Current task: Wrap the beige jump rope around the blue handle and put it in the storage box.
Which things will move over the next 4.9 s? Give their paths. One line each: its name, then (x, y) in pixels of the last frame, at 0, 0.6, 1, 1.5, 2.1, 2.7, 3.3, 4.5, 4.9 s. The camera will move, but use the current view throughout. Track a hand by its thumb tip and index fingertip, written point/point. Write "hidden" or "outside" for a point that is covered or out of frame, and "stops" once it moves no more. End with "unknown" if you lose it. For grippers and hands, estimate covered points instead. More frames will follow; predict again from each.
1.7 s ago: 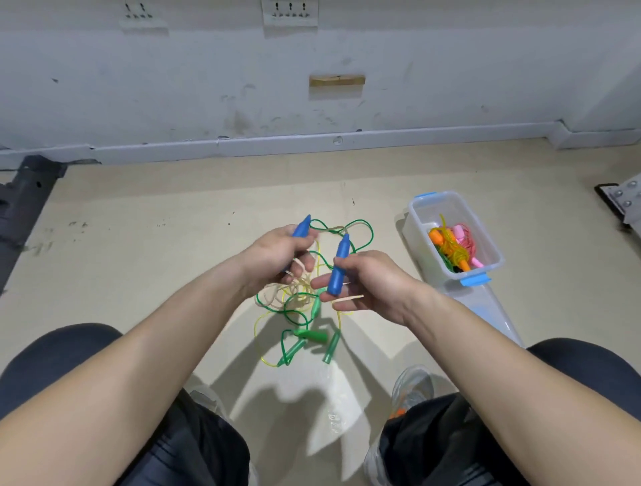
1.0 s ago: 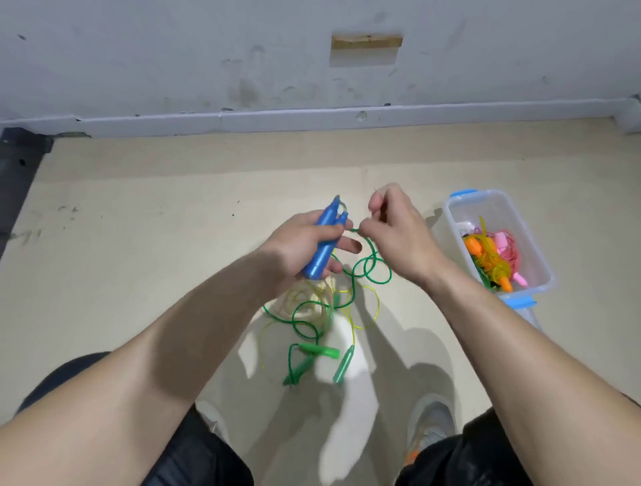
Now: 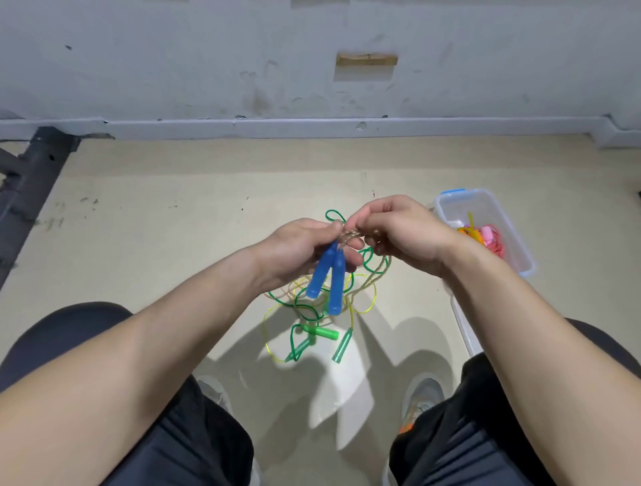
beige jump rope with blue handles: (330, 273) (341, 286) (333, 276) (308, 254) (312, 251) (313, 260) (320, 228) (315, 255) (318, 263)
left hand: (341, 225)/(358, 247) (352, 250)/(369, 265) (350, 237)/(362, 246) (315, 208)/(322, 212) (314, 217)/(323, 201) (334, 222)/(323, 210) (303, 207)/(305, 199) (316, 225)/(328, 210) (326, 237)/(343, 223)
right hand: (357, 227)/(349, 232) (350, 245)/(349, 225) (354, 222)/(358, 218) (328, 242)/(324, 243) (325, 233)/(321, 238) (319, 254)/(316, 264) (297, 275)/(298, 281) (348, 237)/(348, 231) (354, 236)/(354, 233)

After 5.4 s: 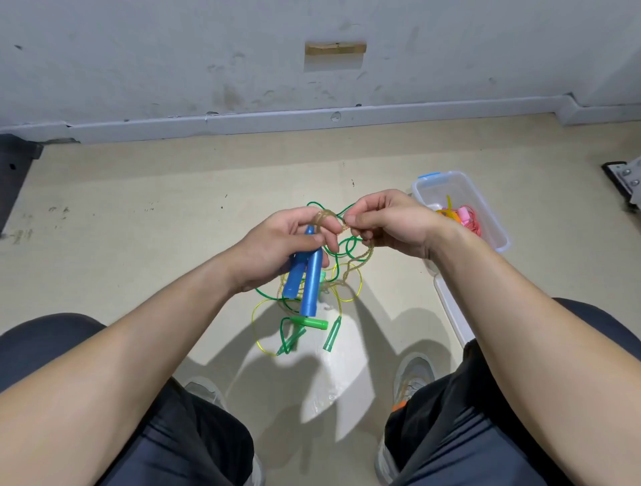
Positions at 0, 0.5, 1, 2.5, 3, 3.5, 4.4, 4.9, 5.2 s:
beige jump rope with blue handles: (306, 269) (289, 272) (293, 269) (293, 275) (296, 277) (289, 277) (294, 268) stops
left hand: (325, 240)/(338, 233) (313, 246)/(326, 245) (313, 233)/(323, 231) (324, 231)/(322, 244) (325, 236)/(324, 250) (322, 236)/(322, 242) (320, 222)/(326, 222) (323, 224)/(327, 222) (322, 224)/(321, 224)
right hand: (346, 225)/(346, 225) (329, 229)/(329, 235) (318, 215)/(327, 228) (330, 223)/(330, 232) (335, 227)/(337, 242) (328, 225)/(330, 230) (334, 220)/(330, 226) (340, 225)/(336, 220) (328, 227)/(327, 226)

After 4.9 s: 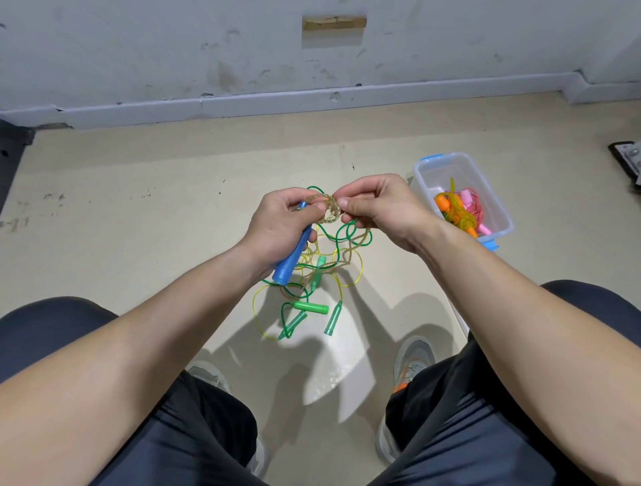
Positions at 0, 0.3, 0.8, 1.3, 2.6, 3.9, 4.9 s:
beige jump rope with blue handles: (293, 251) (292, 255) (300, 263) (302, 260) (304, 257) (323, 247) (319, 256)
left hand: (323, 206)/(326, 204) (322, 206)/(321, 206) (327, 216)/(320, 216) (326, 217)/(322, 212) (335, 213)/(332, 206) (322, 223)/(322, 222) (319, 221)/(319, 225)
right hand: (340, 206)/(336, 202) (328, 209)/(326, 208) (331, 216)/(332, 217) (336, 215)/(335, 216) (337, 208)/(334, 205) (325, 231)/(326, 229) (326, 230)/(327, 230)

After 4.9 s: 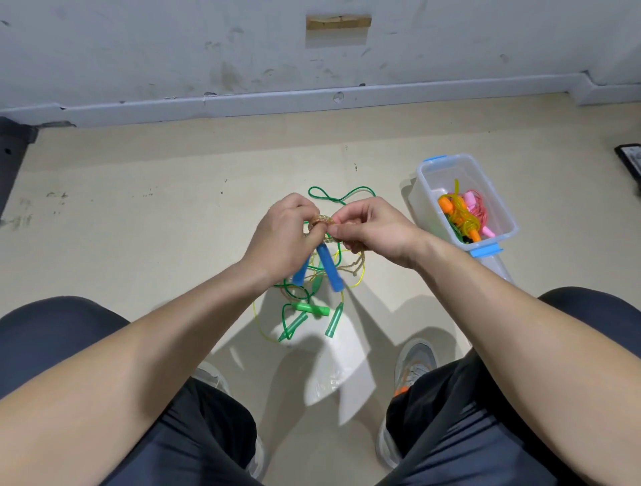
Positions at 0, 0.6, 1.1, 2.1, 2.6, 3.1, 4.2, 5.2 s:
beige jump rope with blue handles: (320, 259) (325, 262) (333, 268) (342, 256) (331, 260) (337, 259) (327, 265) (328, 267)
left hand: (320, 224)/(321, 227) (312, 212)/(315, 210) (325, 229)/(321, 227) (285, 194)/(290, 201) (328, 236)/(323, 239) (295, 214)/(288, 195) (336, 251)/(336, 218) (332, 246)/(331, 226)
right hand: (328, 232)/(329, 232) (337, 234)/(335, 233) (330, 239)/(334, 239) (345, 233)/(342, 233) (332, 239)/(332, 238) (338, 238)/(336, 236) (337, 244)/(331, 243) (336, 243)/(331, 238)

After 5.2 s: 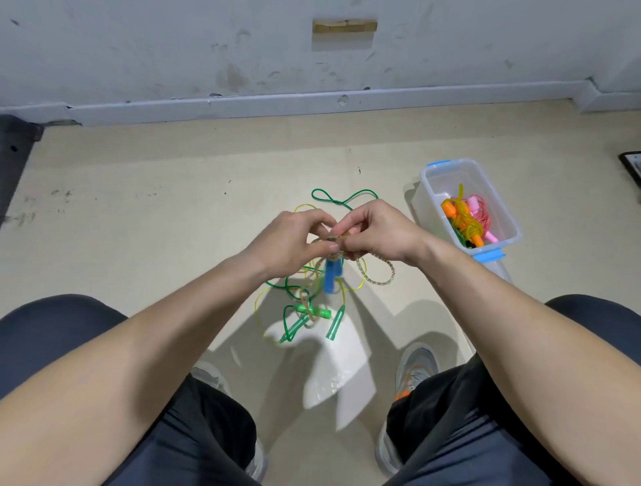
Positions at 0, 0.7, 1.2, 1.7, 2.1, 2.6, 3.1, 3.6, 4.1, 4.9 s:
beige jump rope with blue handles: (332, 270) (351, 249) (315, 250) (335, 244) (335, 245) (333, 235) (330, 228) (332, 230) (324, 219) (311, 196)
left hand: (336, 248)/(336, 228) (247, 216)/(228, 209) (328, 201)/(335, 229) (337, 228)/(340, 235) (337, 231)/(353, 233) (340, 230)/(349, 228) (336, 225)/(332, 197) (340, 218)/(348, 218) (329, 210)/(339, 206) (311, 189)/(321, 190)
right hand: (340, 245)/(335, 240) (356, 230)/(350, 224) (347, 222)/(338, 213) (352, 218)/(345, 209) (351, 213)/(344, 201) (350, 212)/(344, 197) (349, 208)/(346, 195) (346, 204)/(346, 191) (345, 195)/(335, 198) (305, 221)/(327, 213)

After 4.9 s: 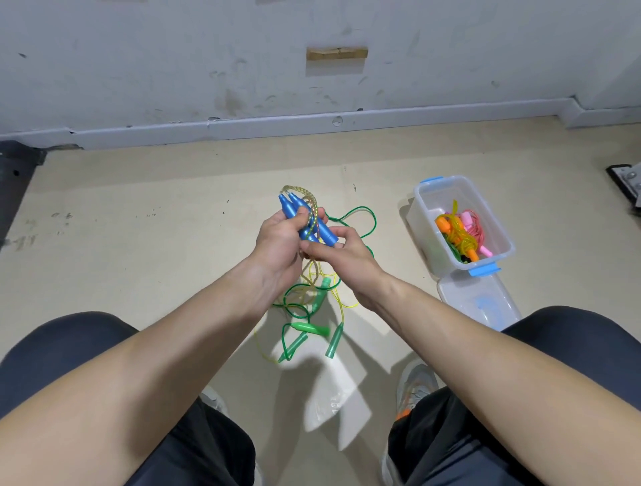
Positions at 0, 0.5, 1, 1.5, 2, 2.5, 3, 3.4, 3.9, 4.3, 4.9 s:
beige jump rope with blue handles: (306, 218) (298, 213) (312, 220) (336, 246) (332, 247) (322, 246) (323, 249) (325, 249) (330, 228) (325, 240) (332, 259)
left hand: (307, 211)/(316, 213) (298, 206)/(305, 204) (313, 214)/(308, 198) (341, 238)/(343, 213) (338, 240)/(336, 213) (326, 240)/(321, 214) (322, 237)/(321, 223) (317, 226)/(319, 227) (320, 195)/(317, 214) (318, 215)/(312, 234) (321, 224)/(316, 252)
right hand: (301, 243)/(322, 234) (315, 231)/(315, 252) (338, 206)/(325, 223) (355, 185)/(353, 209) (346, 202)/(346, 228) (345, 245)/(346, 258) (341, 254)/(329, 267) (339, 261)/(326, 265) (359, 221)/(348, 233) (347, 217)/(347, 239) (348, 227)/(348, 245)

